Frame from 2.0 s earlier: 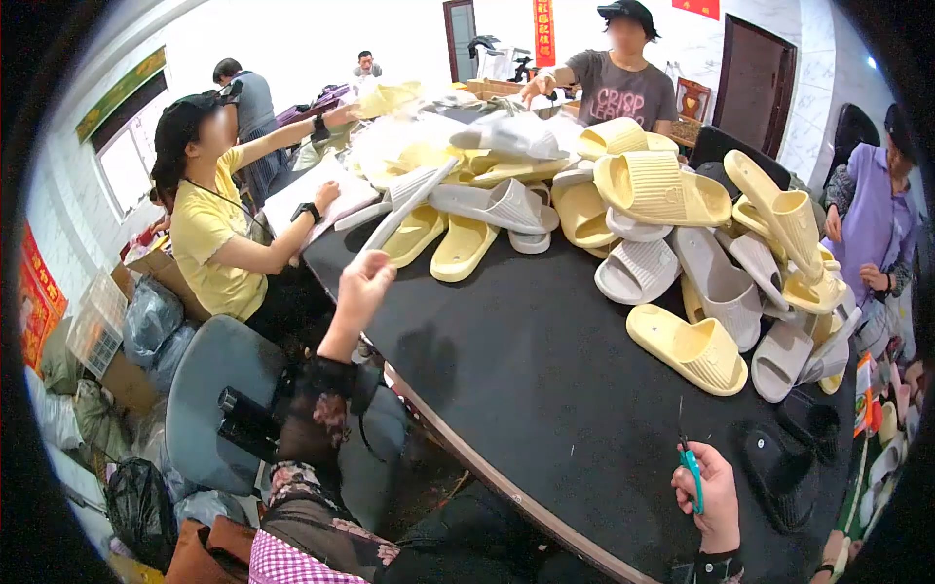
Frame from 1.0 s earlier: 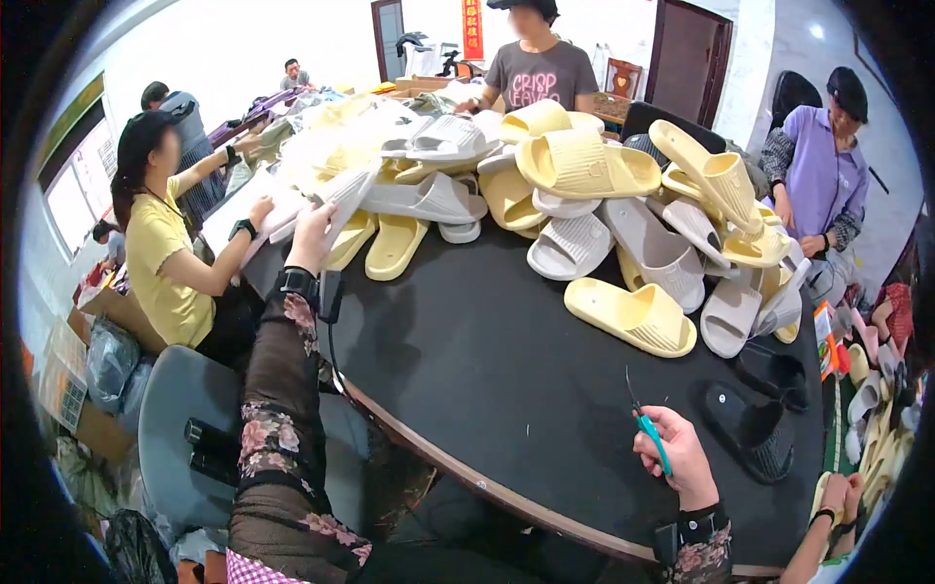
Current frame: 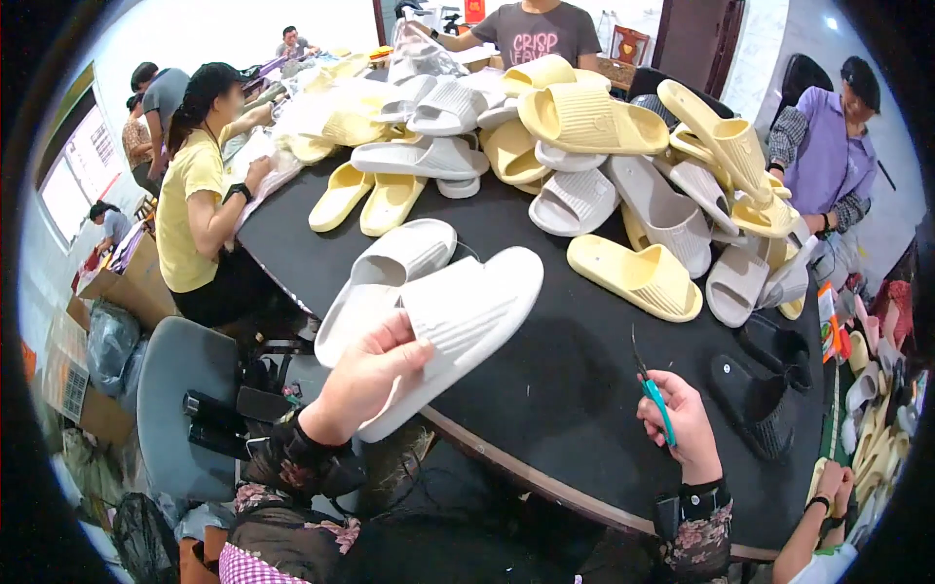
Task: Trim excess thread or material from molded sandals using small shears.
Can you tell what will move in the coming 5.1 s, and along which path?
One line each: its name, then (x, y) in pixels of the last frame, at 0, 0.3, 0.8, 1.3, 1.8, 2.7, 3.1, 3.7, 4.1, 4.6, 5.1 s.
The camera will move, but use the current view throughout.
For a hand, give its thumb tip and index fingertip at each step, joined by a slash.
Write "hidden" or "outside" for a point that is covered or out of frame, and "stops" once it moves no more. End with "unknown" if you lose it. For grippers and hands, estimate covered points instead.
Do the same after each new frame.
teal-handled shears: (652, 391) (648, 391) (629, 387) (660, 374) (703, 357) (688, 369) (695, 371) (695, 370) (697, 370) (701, 371) (659, 383)
pair of light grey sandals: (427, 318) (414, 320) (404, 302) (465, 283) (616, 301) (620, 297) (625, 295) (625, 289) (625, 290) (622, 285) (595, 246)
left hand: (424, 342)/(437, 311) (423, 330)/(431, 316) (376, 270)/(382, 269) (445, 275)/(461, 263) (636, 311)/(634, 298) (631, 320)/(636, 307) (633, 319)/(636, 308) (626, 313)/(631, 304) (625, 316)/(632, 305) (624, 307)/(627, 286) (590, 263)/(587, 223)
right hand: (641, 405)/(642, 380) (636, 404)/(639, 379) (620, 400)/(623, 371) (650, 378)/(660, 346) (691, 362)/(705, 335) (671, 375)/(692, 348) (676, 378)/(698, 347) (679, 375)/(700, 346) (680, 375)/(702, 346) (680, 377)/(702, 348) (645, 397)/(662, 363)

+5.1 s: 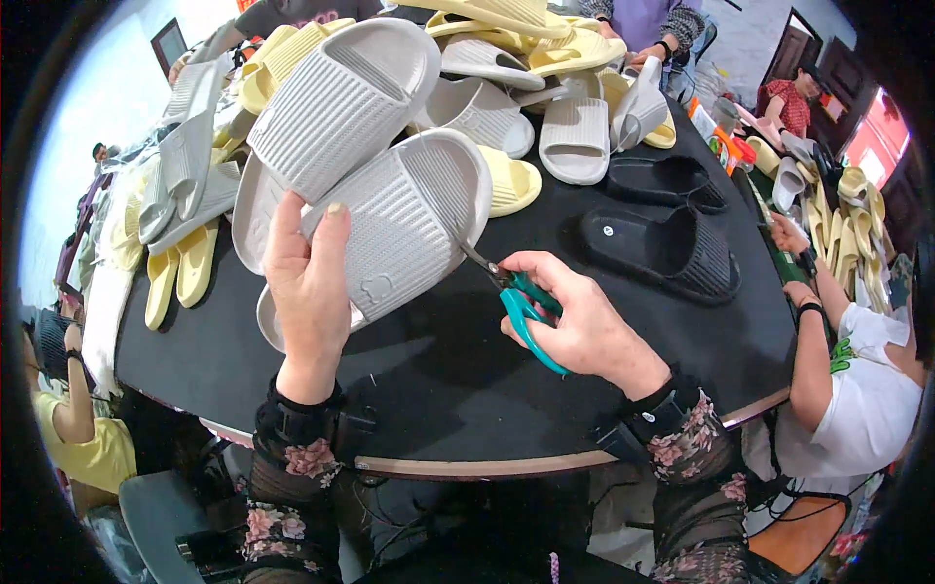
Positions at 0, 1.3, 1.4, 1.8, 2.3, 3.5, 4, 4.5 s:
teal-handled shears: (516, 295) (556, 259) (560, 256) (563, 245) (512, 272) (511, 299) (507, 298) (521, 299)
pair of light grey sandals: (358, 187) (433, 262) (434, 264) (410, 229) (573, 94) (634, 179) stops
left hand: (333, 211)/(319, 170) (440, 255)/(427, 217) (443, 258)/(429, 220) (379, 228)/(377, 202) (566, 61)/(566, 49) unknown
right hand: (507, 321)/(508, 269) (538, 279)/(543, 232) (542, 274)/(547, 227) (548, 243)/(550, 220) (504, 280)/(495, 267) (500, 321)/(495, 294) (499, 326)/(494, 293) (506, 322)/(503, 292)

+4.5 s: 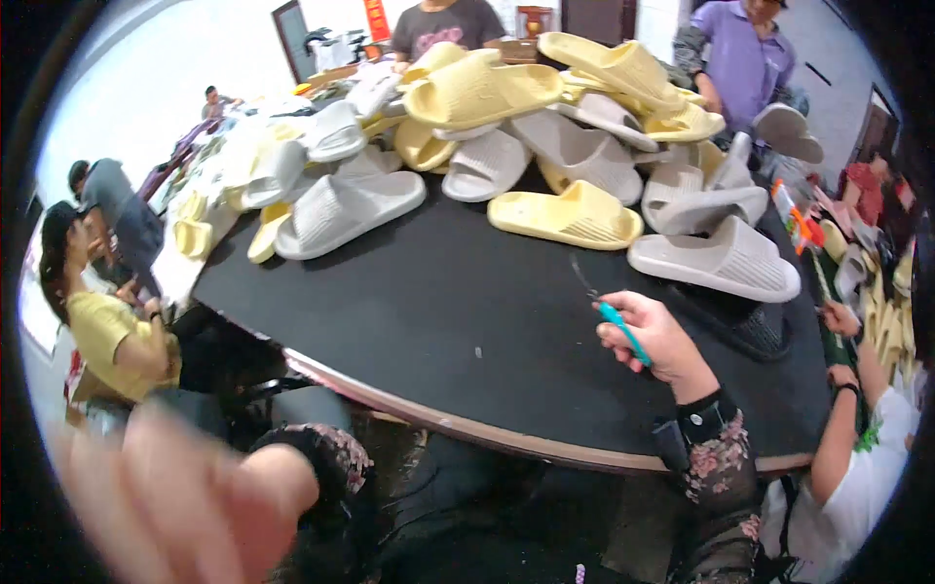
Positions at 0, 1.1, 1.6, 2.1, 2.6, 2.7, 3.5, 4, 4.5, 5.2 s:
teal-handled shears: (612, 317) (609, 319) (626, 298) (623, 297) (602, 301) (600, 299) (679, 267) (666, 272) (655, 282) (702, 264)
pair of light grey sandals: (348, 207) (354, 201) (363, 259) (425, 305) (424, 302) (427, 299) (560, 259) (557, 263) stops
right hand: (599, 330)/(598, 310) (600, 335)/(599, 311) (613, 308)/(611, 289) (611, 307)/(610, 288) (592, 311)/(589, 294) (591, 311)/(587, 295) (670, 264)/(678, 235) (659, 276)/(650, 251) (651, 285)/(638, 261) (694, 256)/(685, 241)

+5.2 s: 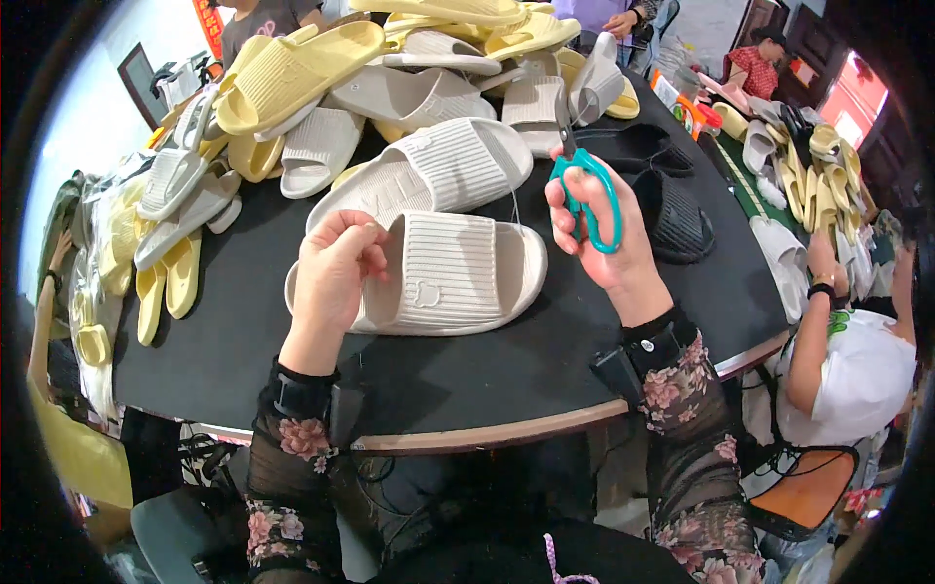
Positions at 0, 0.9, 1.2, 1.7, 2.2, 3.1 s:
teal-handled shears: (581, 178) (456, 298) (457, 294) (470, 283) (495, 260) (508, 246)
left hand: (369, 226)/(370, 225) (357, 216)/(362, 217) (363, 220)/(369, 218) (333, 215)/(340, 220) (212, 257)/(218, 259) (221, 388)/(210, 362)
right hand: (568, 172)/(554, 158) (451, 304)/(430, 306) (452, 297)/(433, 303) (462, 295)/(438, 288) (482, 258)/(460, 249) (504, 239)/(479, 232)

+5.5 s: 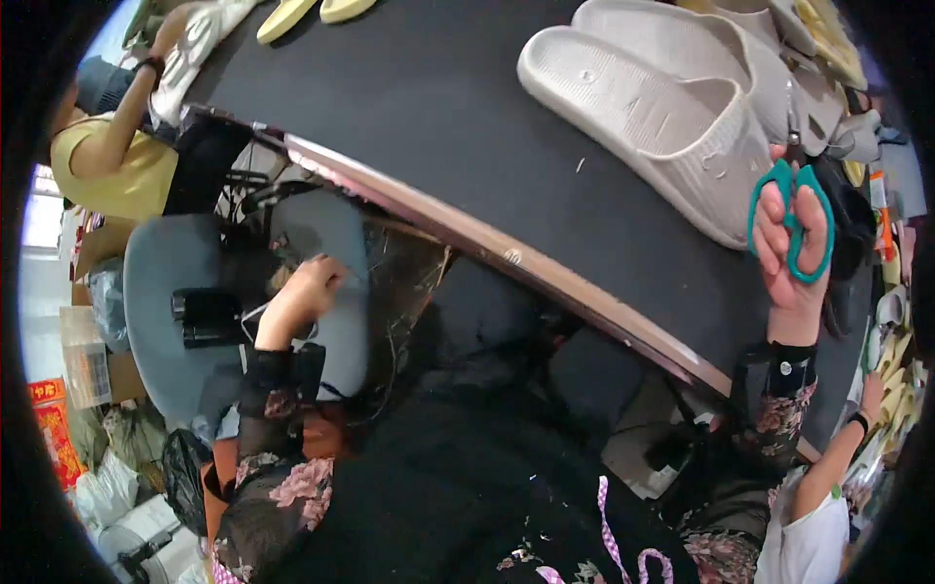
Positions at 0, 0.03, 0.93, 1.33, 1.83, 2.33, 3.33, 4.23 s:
teal-handled shears: (790, 190) (792, 189) (834, 188) (838, 192) (774, 192) (765, 195) (784, 184) (812, 190)
pair of light grey sandals: (672, 117) (672, 117) (685, 118) (693, 90) (689, 35) (696, 38) (727, 55) (765, 73)
left hand: (338, 283)/(335, 281) (338, 280)/(335, 276) (743, 116)/(732, 117) (740, 86)/(727, 70) (711, 15)/outside (715, 35)/(700, 7) (724, 72)/(721, 42) (727, 96)/(738, 61)
right hand: (807, 181)/(769, 148) (808, 181)/(770, 148) (833, 177)/(825, 159) (833, 189)/(832, 160) (758, 200)/(775, 164) (749, 203)/(765, 165) (771, 189)/(790, 162) (801, 184)/(820, 165)

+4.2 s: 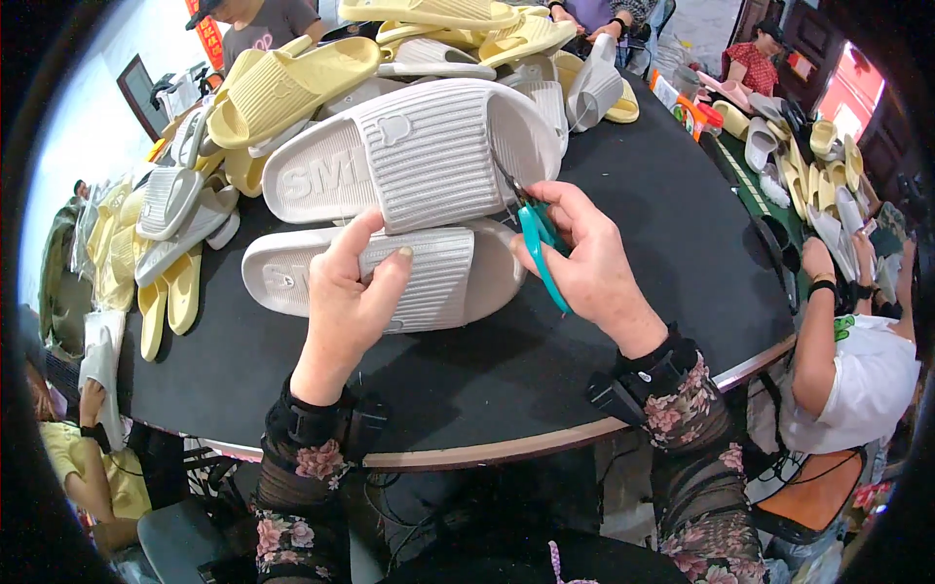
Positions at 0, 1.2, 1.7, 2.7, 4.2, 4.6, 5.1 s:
teal-handled shears: (533, 228) (541, 219) (560, 213) (592, 255) (540, 214) (581, 251) (563, 267)
pair of light grey sandals: (402, 207) (407, 206) (389, 222) (669, 220) stops
pair of light grey sandals: hidden hidden hidden (170, 261) (296, 286) (437, 387) (446, 361)
left hand: (397, 253)/(391, 209) (395, 252)/(388, 207) (438, 210)/(412, 183) (332, 234)/(321, 210) (265, 290)/(275, 269) (406, 350)/(421, 339) (402, 325)/(401, 296)
right hand: (514, 240)/(529, 196) (522, 229)/(532, 191) (540, 221)/(548, 166) (564, 279)/(574, 202) (521, 238)/(513, 189) (562, 275)/(559, 222) (549, 291)/(548, 246)

